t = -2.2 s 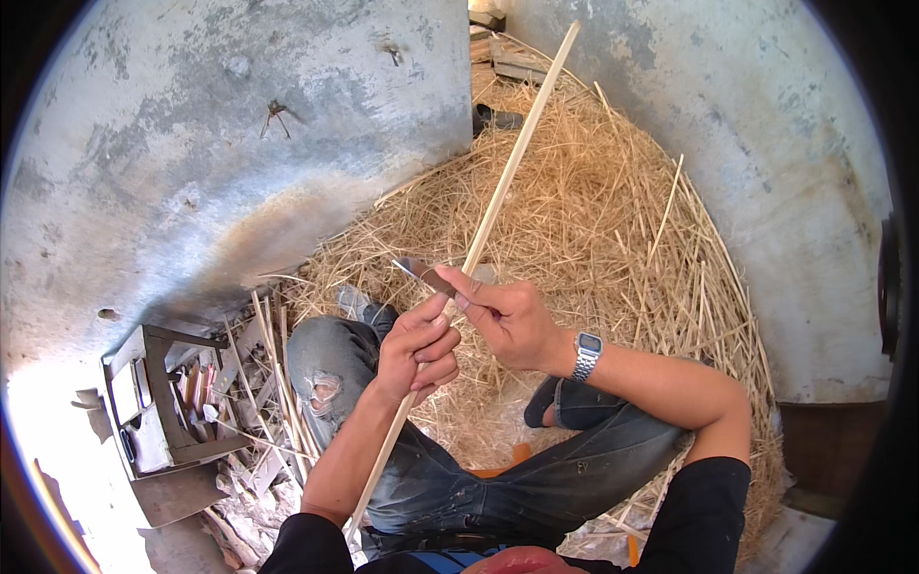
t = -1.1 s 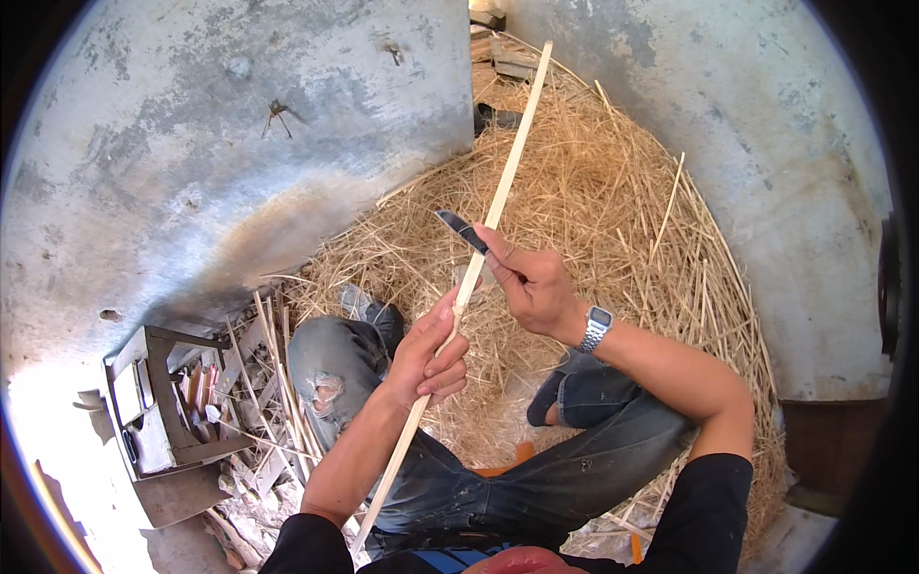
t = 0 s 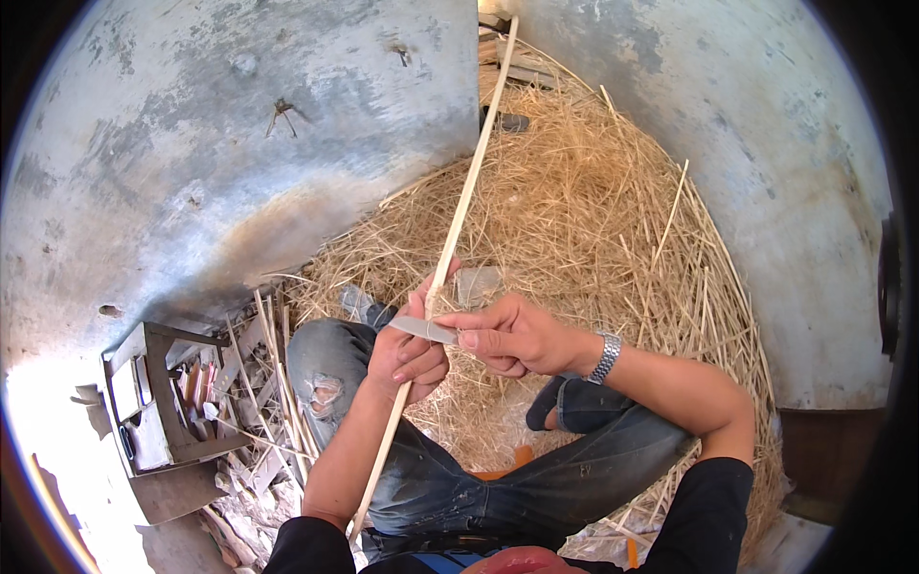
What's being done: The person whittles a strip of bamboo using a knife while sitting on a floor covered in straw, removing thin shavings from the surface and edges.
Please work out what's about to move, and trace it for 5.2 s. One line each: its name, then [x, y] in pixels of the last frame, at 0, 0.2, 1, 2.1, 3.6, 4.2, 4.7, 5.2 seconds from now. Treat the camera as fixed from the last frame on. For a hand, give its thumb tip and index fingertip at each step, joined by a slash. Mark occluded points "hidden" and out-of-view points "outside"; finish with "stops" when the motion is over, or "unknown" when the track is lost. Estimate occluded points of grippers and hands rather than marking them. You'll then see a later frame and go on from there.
long bamboo strip: [435, 293] [449, 300] [457, 305] [455, 304] [435, 296] [487, 310] [462, 304] [456, 294]
knife with pink handle: [457, 339] [487, 231] [480, 258] [508, 226] [495, 241] [565, 168] [459, 305] [459, 324]
left hand: [411, 296]/[450, 270] [425, 303]/[464, 280] [441, 310]/[473, 298] [433, 303]/[469, 310] [423, 300]/[454, 276] [480, 341]/[488, 300] [458, 326]/[470, 320] [459, 317]/[467, 292]
right hand: [464, 324]/[433, 313] [499, 249]/[480, 212] [489, 273]/[468, 241] [508, 244]/[487, 212] [497, 282]/[475, 246] [577, 185]/[559, 147] [475, 316]/[447, 284] [468, 326]/[442, 303]

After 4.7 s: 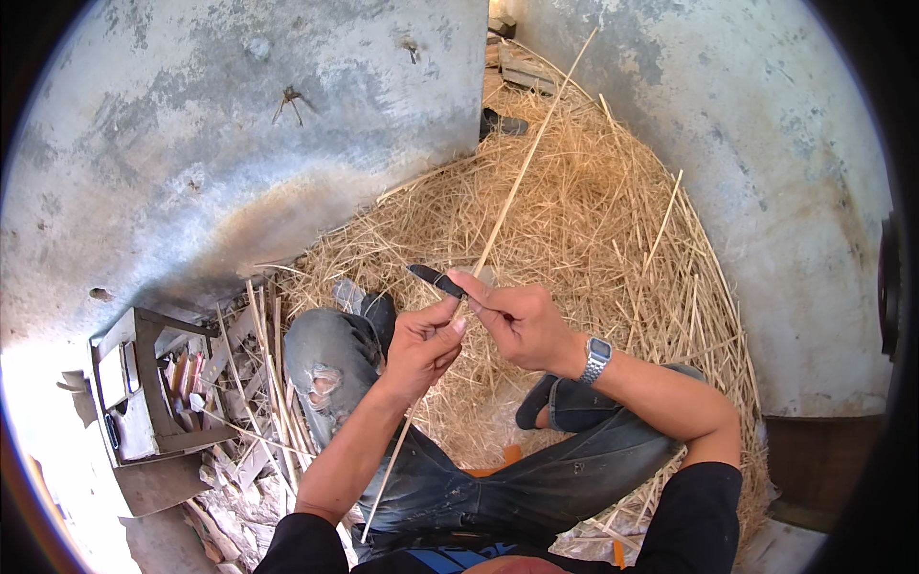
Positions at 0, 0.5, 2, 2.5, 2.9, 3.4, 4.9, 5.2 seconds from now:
long bamboo strip: [465, 296] [460, 286] [463, 289] [489, 288] [490, 288] [485, 293] [462, 306] [496, 305]
knife with pink handle: [464, 296] [464, 314] [463, 282] [538, 221] [537, 226] [530, 232] [475, 311] [542, 250]
left hand: [461, 317]/[473, 312] [462, 309]/[470, 285] [460, 323]/[466, 282] [476, 321]/[491, 302] [461, 311]/[467, 299] [447, 297]/[450, 272] [459, 346]/[467, 316] [455, 364]/[466, 329]
right hand: [478, 308]/[453, 274] [473, 316]/[448, 293] [483, 291]/[454, 249] [508, 236]/[507, 232] [507, 242]/[511, 245] [501, 252]/[504, 253] [472, 317]/[501, 320] [643, 167]/[648, 180]

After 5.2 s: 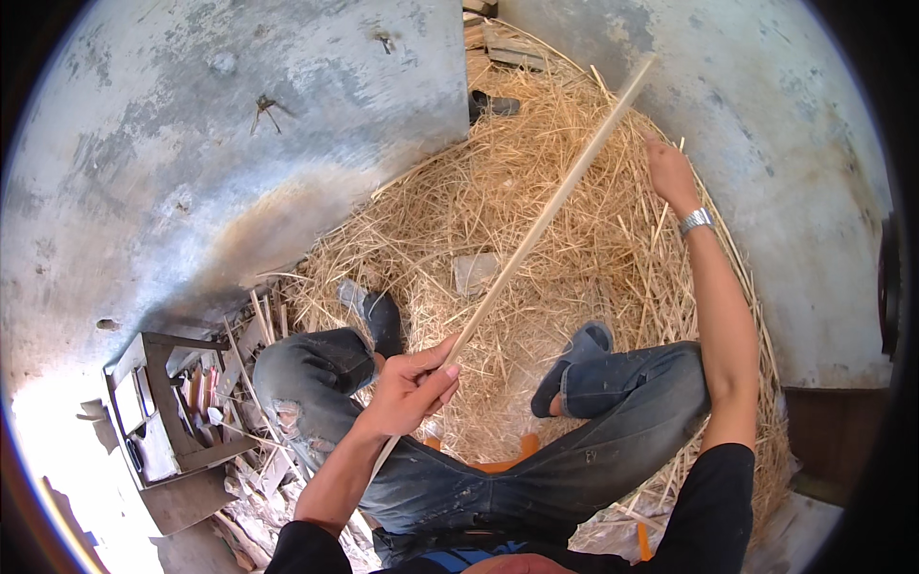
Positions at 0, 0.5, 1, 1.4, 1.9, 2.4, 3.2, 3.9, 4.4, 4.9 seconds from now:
long bamboo strip: [488, 301] [484, 307] [464, 324] [450, 326] [446, 350] [428, 347] [433, 338] [430, 331] [464, 335] [470, 327]
knife with pink handle: [526, 246] [628, 125] [553, 179] [459, 327] [549, 173] [482, 244] [471, 294] [532, 196] [589, 165] [598, 158]
left hand: [451, 367]/[460, 329] [454, 370]/[470, 329] [460, 341]/[473, 301] [454, 332]/[464, 299] [448, 361]/[459, 322] [433, 352]/[441, 319] [436, 346]/[437, 319] [427, 337]/[437, 306] [460, 354]/[463, 320] [456, 352]/[469, 320]
right hand: [634, 138]/[642, 151] [597, 119]/[597, 129] [522, 196]/[524, 208] [450, 331]/[482, 322] [544, 177]/[568, 206] [479, 254]/[509, 264] [468, 290]/[501, 287] [506, 211]/[530, 220] [557, 167]/[560, 152] [563, 168]/[574, 188]

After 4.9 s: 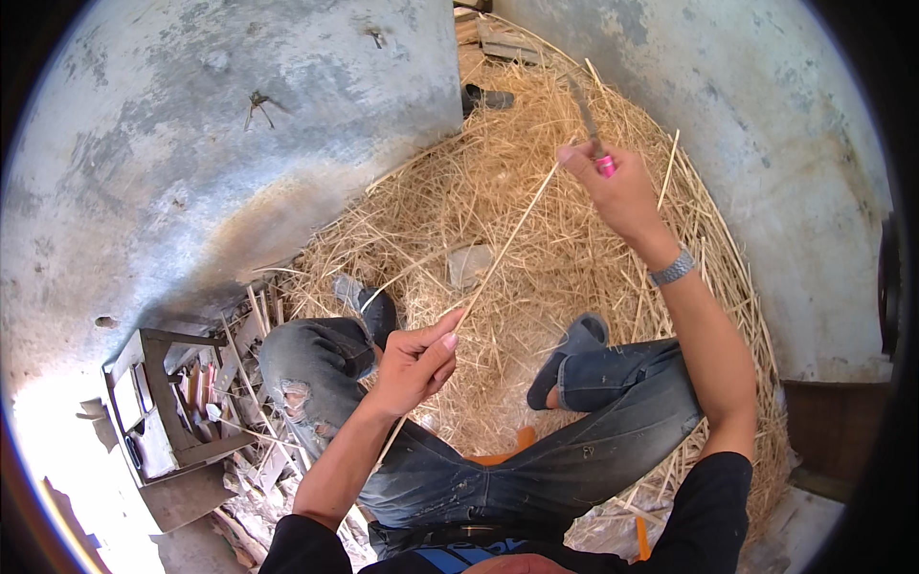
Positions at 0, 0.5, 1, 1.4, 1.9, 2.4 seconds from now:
long bamboo strip: [465, 314] [460, 307] [520, 311] [529, 314] [424, 287] [83, 267]
knife with pink handle: [597, 148] [529, 190] [664, 121] [684, 124] [575, 202] [538, 310]
left hand: [451, 339]/[465, 307] [450, 329]/[463, 300] [478, 377]/[496, 346] [482, 387]/[497, 353] [424, 305]/[426, 276] [116, 251]/[99, 216]
right hand: [559, 154]/[571, 175] [497, 210]/[512, 224] [630, 106]/[624, 127] [663, 105]/[646, 114] [604, 171]/[612, 152] [675, 331]/[676, 331]

